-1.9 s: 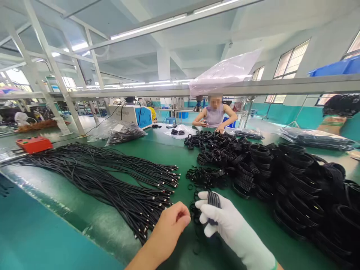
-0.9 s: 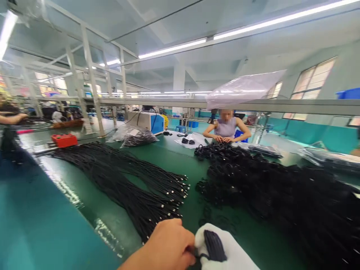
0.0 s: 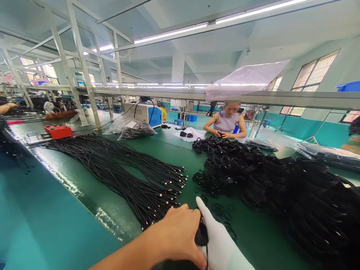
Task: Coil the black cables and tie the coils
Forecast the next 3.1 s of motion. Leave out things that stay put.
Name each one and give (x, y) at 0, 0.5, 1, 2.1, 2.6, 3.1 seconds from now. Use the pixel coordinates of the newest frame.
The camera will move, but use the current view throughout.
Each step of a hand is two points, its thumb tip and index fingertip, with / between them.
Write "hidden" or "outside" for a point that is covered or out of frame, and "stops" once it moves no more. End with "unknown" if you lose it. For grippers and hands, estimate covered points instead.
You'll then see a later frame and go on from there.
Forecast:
black cable: (201, 233) (220, 231) (207, 241) (194, 226) (196, 230) (201, 230)
black elastic band: (206, 254) (205, 240) hidden hidden hidden hidden
left hand: (188, 258)/(186, 232) (186, 237)/(184, 244) (177, 219)/(196, 218) (172, 212)/(189, 204) (173, 215)/(191, 213) (182, 211)/(193, 210)
right hand: (180, 251)/(179, 203) (205, 255)/(193, 223) (192, 227)/(177, 225) (185, 236)/(171, 209) (184, 238)/(173, 214) (193, 220)/(178, 223)

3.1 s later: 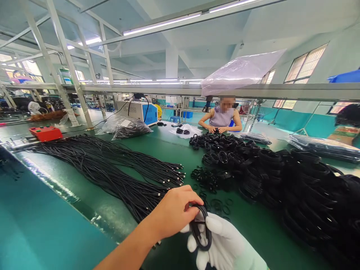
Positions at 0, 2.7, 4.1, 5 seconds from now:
black cable: hidden (203, 231) (216, 248) (216, 234)
left hand: (182, 208)/(192, 207) (180, 212)/(186, 223) (183, 221)/(179, 233) unknown
right hand: (193, 217)/(178, 221) (188, 222)/(179, 243) (211, 218)/(193, 215) (201, 214)/(187, 211)

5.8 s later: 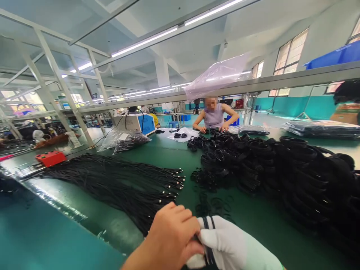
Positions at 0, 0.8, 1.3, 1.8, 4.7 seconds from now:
black cable: (208, 244) (213, 231) (206, 250) (208, 231) (174, 252)
left hand: (194, 240)/(184, 239) (176, 212)/(177, 225) (187, 242)/(181, 238) (174, 220)/(174, 235) (155, 232)/(158, 243)
right hand: (191, 232)/(177, 230) (200, 212)/(186, 202) (189, 246)/(174, 239) (195, 214)/(181, 205) (168, 223)/(152, 228)

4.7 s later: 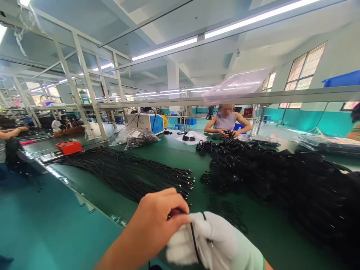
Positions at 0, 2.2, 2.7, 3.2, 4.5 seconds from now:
black cable: (195, 241) (215, 225) (208, 258) (222, 238) (217, 269)
right hand: (189, 215)/(172, 218) (199, 211)/(189, 201) unknown

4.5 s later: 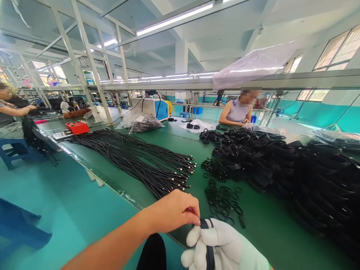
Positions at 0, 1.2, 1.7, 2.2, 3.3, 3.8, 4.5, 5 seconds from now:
black cable: (208, 241) (214, 234) (222, 237) (217, 226) (209, 215) (213, 212) (207, 218) (238, 193)
left hand: (186, 222)/(186, 226) (188, 223)/(200, 218) (199, 225)/(212, 224) (194, 212)/(205, 218) (185, 203)/(193, 199) (184, 203)/(189, 198) (183, 205)/(190, 204) (186, 186)/(188, 186)
right hand: (192, 234)/(181, 240) (198, 246)/(182, 242) unknown

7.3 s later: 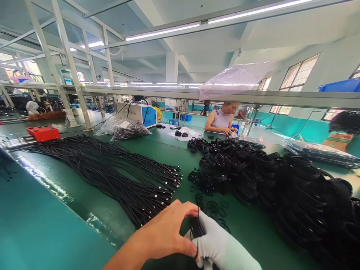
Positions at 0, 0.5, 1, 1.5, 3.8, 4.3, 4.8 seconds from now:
black cable: (197, 232) (210, 229) (209, 226) (197, 237) hidden hidden hidden
black cable: hidden hidden hidden hidden hidden (148, 164) (192, 215)
left hand: (184, 254)/(190, 216) (173, 229)/(176, 244) (179, 212)/(187, 196) (175, 216)/(192, 217) (140, 185)/(143, 186) (139, 172)/(139, 168) (167, 199)/(176, 201)
right hand: (175, 253)/(170, 213) (184, 241)/(183, 221) (189, 246)/(181, 216) (191, 229)/(178, 228) unknown

